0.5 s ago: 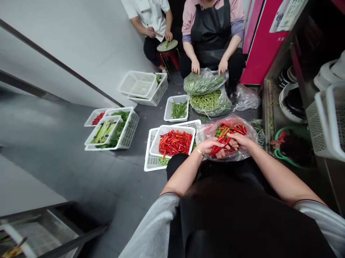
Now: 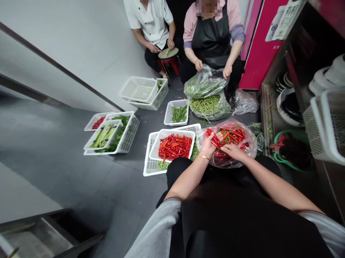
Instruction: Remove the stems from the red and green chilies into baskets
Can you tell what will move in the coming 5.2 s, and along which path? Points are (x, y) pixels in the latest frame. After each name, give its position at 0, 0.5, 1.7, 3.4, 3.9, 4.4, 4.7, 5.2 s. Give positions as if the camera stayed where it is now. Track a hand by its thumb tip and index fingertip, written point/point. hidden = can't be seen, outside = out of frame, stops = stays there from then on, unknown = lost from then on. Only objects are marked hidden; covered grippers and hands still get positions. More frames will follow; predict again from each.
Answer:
bunch of red chilies: (214, 139) (219, 137) (211, 140) (210, 142) (217, 145) (213, 144) (216, 148) (210, 141)
left hand: (214, 131)/(215, 132) (225, 140)/(222, 137) (218, 140)/(217, 138) (217, 142)/(215, 139) (223, 139)/(221, 139) (217, 137)/(218, 138) (222, 146)/(223, 143) (215, 137)/(215, 137)
right hand: (222, 147)/(223, 150) (226, 141)/(228, 136) (230, 131)/(230, 130) (227, 129)/(228, 129) (225, 150)/(225, 154) (219, 149)/(222, 155) (221, 159)/(227, 162) (214, 164)/(215, 169)

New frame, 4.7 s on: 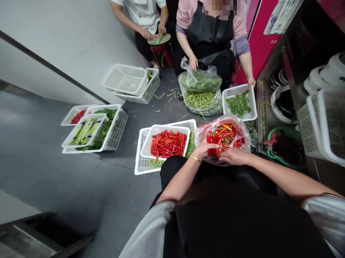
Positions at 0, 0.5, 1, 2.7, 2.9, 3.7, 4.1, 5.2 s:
bunch of red chilies: (213, 146) (208, 139) (212, 144) (209, 146) (199, 138) hidden hidden hidden
left hand: (221, 145)/(221, 141) (213, 135)/(213, 135) (218, 141)/(219, 140) (213, 144)/(213, 142) (203, 133)/(203, 132) unknown
right hand: (219, 157)/(224, 160) (212, 164)/(213, 168) (228, 131)/(231, 135) (211, 130)/(215, 131) (203, 126)/(205, 125) (222, 135)/(223, 129) (248, 144)/(248, 145) (227, 139)/(229, 139)

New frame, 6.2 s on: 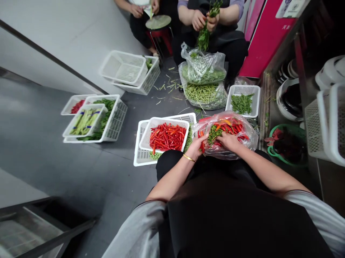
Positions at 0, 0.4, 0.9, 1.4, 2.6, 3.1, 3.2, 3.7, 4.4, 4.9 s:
handful of red chilies: (203, 142) (213, 133) (211, 142) (208, 140) (212, 141) (205, 136) (204, 136) (213, 140) (211, 143) (207, 140)
left hand: (211, 134)/(207, 139) (221, 133)/(219, 130) (224, 145)/(221, 144) (216, 136)/(216, 135) (215, 135)/(214, 138) (212, 133)/(209, 132) (211, 133)/(209, 132) (223, 137)/(219, 136) (217, 137)/(215, 138) (212, 134)/(212, 132)
right hand: (221, 139)/(219, 138) (219, 128)/(222, 131) (219, 139)/(225, 146) (224, 133)/(227, 132) (221, 133)/(222, 129) (231, 137)/(229, 131) (232, 131)/(232, 132) (219, 140)/(225, 142) (225, 131)/(230, 130) (226, 136)/(225, 135)

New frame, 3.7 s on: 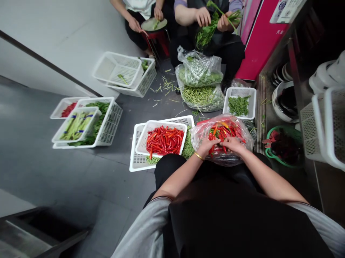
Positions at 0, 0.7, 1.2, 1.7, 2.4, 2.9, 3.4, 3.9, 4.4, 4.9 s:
handful of red chilies: (212, 143) (210, 146) (206, 144) (206, 143) (215, 154) (213, 150) (206, 145) (207, 145) (206, 145) (203, 141)
left hand: (222, 141)/(218, 139) (216, 140)/(214, 141) (211, 138)/(211, 135) (213, 138)/(211, 136) (223, 155)/(222, 151) (221, 149)/(222, 146) (213, 141)/(211, 138) (214, 138)/(211, 138) (212, 141)/(210, 136) (211, 138)/(208, 133)
right hand: (218, 143)/(223, 145) (224, 134)/(228, 133) (225, 139)/(223, 138) (218, 137)/(220, 136) (220, 141)/(224, 145) (219, 135)/(223, 141) (224, 134)/(226, 133) (218, 142)/(219, 142) (225, 134)/(230, 144) (218, 136)/(223, 142)

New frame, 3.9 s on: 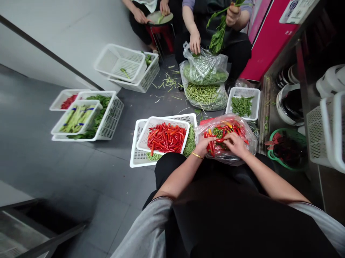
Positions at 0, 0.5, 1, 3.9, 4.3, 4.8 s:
handful of red chilies: (211, 144) (209, 144) (207, 139) (154, 141) hidden hidden
single red chili: hidden hidden hidden hidden (153, 139) (166, 138)
left hand: (218, 137)/(215, 137) (217, 140)/(215, 135) (215, 137)/(213, 132) (158, 150)/(154, 146) (159, 134)/(156, 133) (166, 134)/(165, 134)
right hand: (222, 142)/(222, 142) (230, 134)/(234, 144) (222, 135)/(227, 142) (230, 149)/(230, 148) (216, 147)/(216, 146) (173, 137)/(177, 139)

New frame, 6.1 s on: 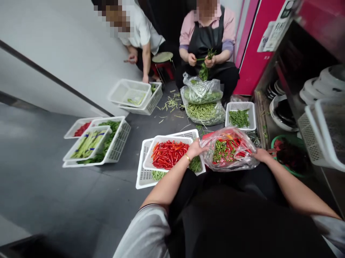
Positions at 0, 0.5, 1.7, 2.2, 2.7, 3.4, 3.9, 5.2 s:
clear plastic bag of chilies: (229, 149) (232, 146) (237, 142) (223, 145) stops
small bunch of red chilies: hidden hidden hidden hidden hidden (217, 146) (217, 153) (210, 143)
left hand: (209, 147)/(202, 141) (203, 127)/(203, 132) (239, 158)/(240, 143) (207, 153)/(207, 154) unknown
right hand: (249, 150)/(255, 150) (258, 132)/(256, 135) (241, 136)/(235, 131) (239, 152)/(238, 144) (219, 146)/(221, 144) (223, 146)/(225, 147) (221, 148)/(226, 155) (221, 143)/(223, 146)

